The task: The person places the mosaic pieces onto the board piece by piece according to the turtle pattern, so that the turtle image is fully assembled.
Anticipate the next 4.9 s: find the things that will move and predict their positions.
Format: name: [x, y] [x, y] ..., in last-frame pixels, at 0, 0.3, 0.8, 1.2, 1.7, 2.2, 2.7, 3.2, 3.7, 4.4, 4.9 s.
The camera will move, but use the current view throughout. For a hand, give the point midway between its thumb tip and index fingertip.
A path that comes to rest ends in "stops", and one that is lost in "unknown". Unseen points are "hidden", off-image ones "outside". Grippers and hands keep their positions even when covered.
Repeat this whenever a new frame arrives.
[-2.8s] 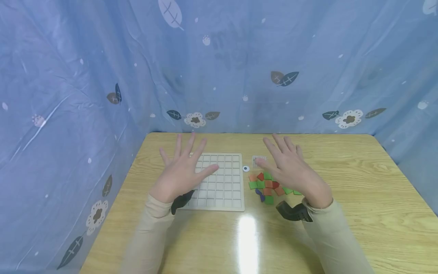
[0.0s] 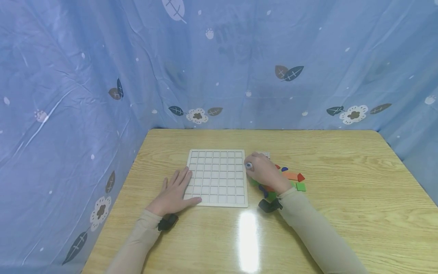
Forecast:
white eye mosaic tile: [249, 165] [250, 167] [250, 168] [249, 168] [232, 171] [217, 167] [198, 161] [194, 161] stops
right hand: [248, 167] [247, 168] [248, 170] [249, 171] [231, 174] [215, 170] [196, 163] [192, 163] [191, 161] [199, 161] [215, 163]

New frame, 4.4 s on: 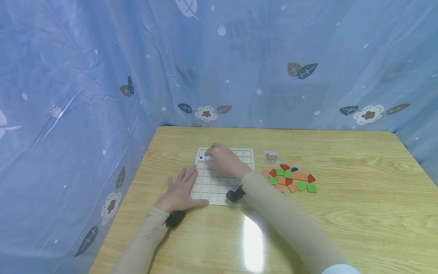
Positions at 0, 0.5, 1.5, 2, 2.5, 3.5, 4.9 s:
red quarter-circle mosaic tile: [285, 167] [285, 167] [284, 167] [284, 167] [285, 166] [286, 164] [255, 167]
right hand: [207, 159] [223, 162] [283, 162] [285, 167] [284, 170] [283, 169] [253, 170]

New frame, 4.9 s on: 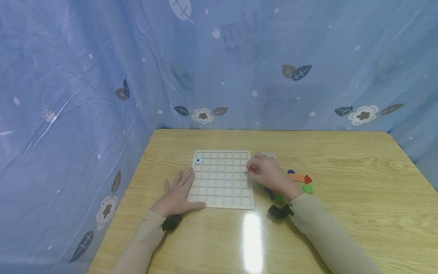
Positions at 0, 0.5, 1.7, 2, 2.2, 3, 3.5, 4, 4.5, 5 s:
red quarter-circle mosaic tile: [252, 168] [227, 164] [206, 160] stops
right hand: [250, 172] [225, 167] [204, 162] [204, 163] [204, 162] [206, 166] [210, 169] [221, 174] [238, 176] [259, 172]

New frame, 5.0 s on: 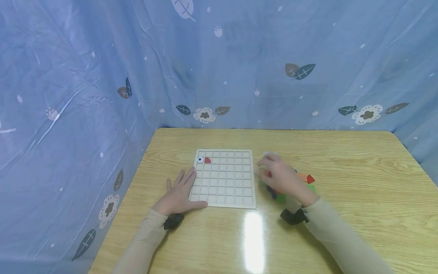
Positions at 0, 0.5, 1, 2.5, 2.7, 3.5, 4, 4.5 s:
green square mosaic tile: [279, 173] [279, 173] [280, 172] [275, 171] [267, 172] [221, 170] [209, 165] [201, 164]
right hand: [261, 171] [274, 169] [280, 175] [271, 174] [263, 176] [219, 173] [207, 169] [198, 166]

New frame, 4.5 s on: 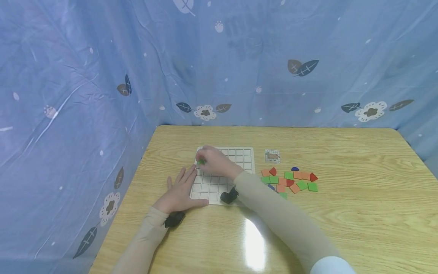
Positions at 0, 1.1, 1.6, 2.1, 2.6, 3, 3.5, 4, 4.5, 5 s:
right hand: [199, 165] [198, 167] [204, 162] [212, 163] [221, 168] [230, 172] [246, 174] [259, 174] [271, 178] [272, 184]

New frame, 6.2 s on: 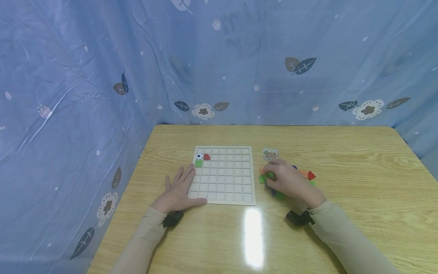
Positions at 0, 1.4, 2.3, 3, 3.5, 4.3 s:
green square mosaic tile: [270, 175] [216, 162] [206, 160] stops
right hand: [267, 178] [215, 166] [204, 164] [204, 167] [205, 167] [218, 167]

